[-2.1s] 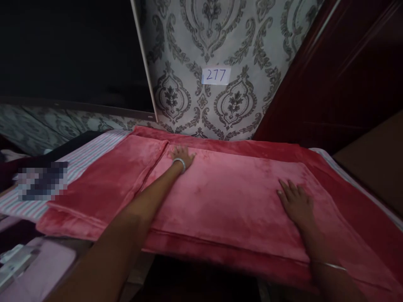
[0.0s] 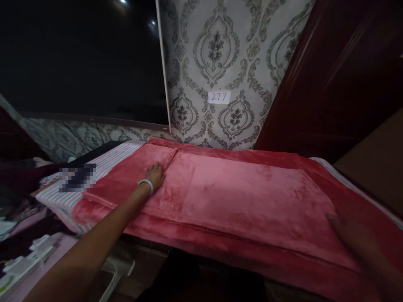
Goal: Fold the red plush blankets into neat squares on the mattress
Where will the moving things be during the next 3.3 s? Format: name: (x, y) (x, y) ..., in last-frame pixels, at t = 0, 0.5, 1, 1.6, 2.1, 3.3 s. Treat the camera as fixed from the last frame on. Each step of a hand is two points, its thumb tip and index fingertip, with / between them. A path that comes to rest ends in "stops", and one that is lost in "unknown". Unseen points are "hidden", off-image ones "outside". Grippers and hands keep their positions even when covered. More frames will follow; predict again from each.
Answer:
pink-red plush blanket: (217, 193) (203, 189) (200, 179) (179, 181) (181, 185) (175, 183)
left hand: (163, 175)/(163, 168) (172, 171)/(174, 163) (205, 179)/(210, 175) (197, 177)/(204, 177) (210, 176)/(207, 173) unknown
right hand: (328, 212)/(334, 211) (348, 217)/(344, 223) (373, 243)/(369, 245) (236, 190)/(227, 172) (222, 221)/(216, 203) (202, 211)/(191, 200)

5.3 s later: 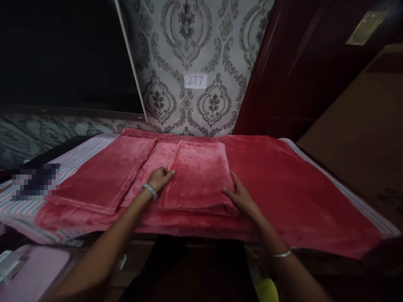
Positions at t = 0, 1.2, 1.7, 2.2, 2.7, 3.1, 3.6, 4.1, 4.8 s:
left hand: (174, 173)/(168, 177) (193, 154)/(189, 148) (193, 154)/(188, 147) (180, 150)/(179, 145) (178, 150)/(178, 149) (179, 160)/(173, 150) (172, 173)/(173, 163) (171, 187)/(170, 171) (191, 185)/(189, 169)
right hand: (222, 188)/(228, 171) (189, 198)/(187, 180) (204, 153)/(211, 147) (206, 154)/(211, 148) (205, 154)/(208, 149) (206, 155)/(209, 150) (201, 163)/(204, 155) unknown

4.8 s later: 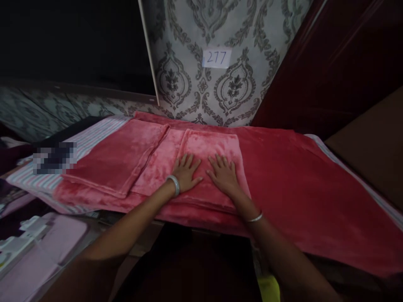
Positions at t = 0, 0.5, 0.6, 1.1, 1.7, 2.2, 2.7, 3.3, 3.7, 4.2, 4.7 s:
pink-red plush blanket: (162, 162) (162, 162) (162, 162) (162, 162) (155, 166) (155, 166) (155, 166) (152, 167) (157, 167) (151, 164) (151, 164)
left hand: (202, 176)/(200, 159) (203, 181)/(199, 163) (198, 181)/(196, 163) (177, 184)/(176, 168) (169, 181)/(173, 167) (185, 186)/(186, 167) (156, 179)/(158, 167) (129, 179)/(133, 182) (142, 183)/(148, 182) (139, 160)/(137, 146) (150, 177)/(144, 161)
right hand: (208, 168)/(209, 156) (208, 173)/(208, 161) (208, 172)/(208, 161) (199, 155)/(190, 148) (183, 143)/(179, 144) (181, 143)/(182, 133) (182, 146)/(183, 138) (158, 142)/(153, 141) (166, 143)/(164, 144) (154, 132)/(157, 121) (156, 142)/(162, 135)

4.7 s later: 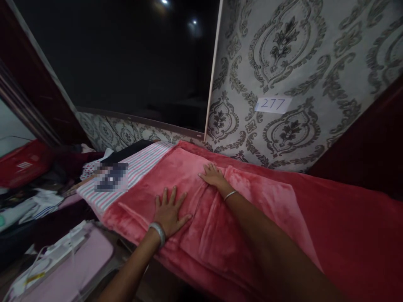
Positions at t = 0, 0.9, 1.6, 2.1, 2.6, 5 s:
pink-red plush blanket: (200, 210) (210, 207) (237, 216) (290, 248) (276, 235) (243, 267)
left hand: (189, 215)/(185, 193) (159, 174)/(155, 172) (214, 152)/(212, 144) (268, 198)/(261, 188) (223, 193)/(215, 185) (184, 232)/(176, 215)
right hand: (198, 173)/(203, 166) (190, 205)/(193, 188) (219, 167)/(209, 163) (332, 230)/(293, 223) (310, 228)/(296, 213) (285, 214)/(276, 205)

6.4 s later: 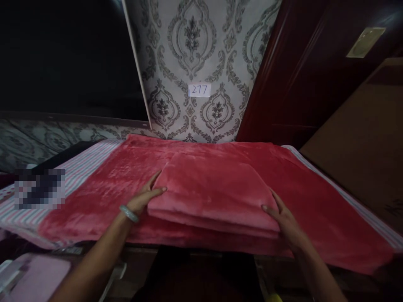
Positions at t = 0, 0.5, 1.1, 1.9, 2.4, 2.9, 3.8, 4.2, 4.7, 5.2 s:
pink-red plush blanket: (213, 191) (211, 197) (217, 203) stops
left hand: (169, 190)/(166, 175) (170, 198)/(164, 183) (167, 196)/(167, 189) (170, 175)/(167, 171) (173, 174)/(173, 167) (177, 174)/(172, 170) (180, 179)/(182, 179) (168, 198)/(174, 198) (170, 183)/(169, 187) (171, 191)/(169, 193)
right hand: (260, 203)/(261, 189) (215, 190)/(211, 180) (175, 186)/(165, 184) (184, 185)/(176, 182) (183, 185)/(175, 182) (184, 185)/(175, 181) (184, 186)/(174, 182) (183, 186)/(174, 183) (182, 186)/(171, 183) (180, 183)/(168, 187)

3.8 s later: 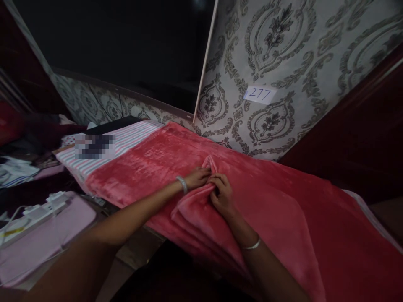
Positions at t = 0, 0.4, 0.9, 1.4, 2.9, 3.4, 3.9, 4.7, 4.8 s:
pink-red plush blanket: (249, 225) (248, 224) (248, 225) (246, 225) (249, 225) (249, 226) (249, 225) (245, 216) (245, 216)
left hand: (209, 180)/(211, 181) (197, 199)/(201, 200) (199, 181)/(196, 184) (199, 190)/(195, 192) (206, 180)/(206, 181) (198, 197)/(204, 190) unknown
right hand: (213, 191)/(206, 184) (212, 191)/(205, 184) (211, 190)/(201, 183) (208, 185)/(195, 184) (212, 191)/(203, 184) (211, 192)/(201, 186) (206, 188)/(197, 187) (199, 169)/(201, 159) (198, 170)/(200, 160)

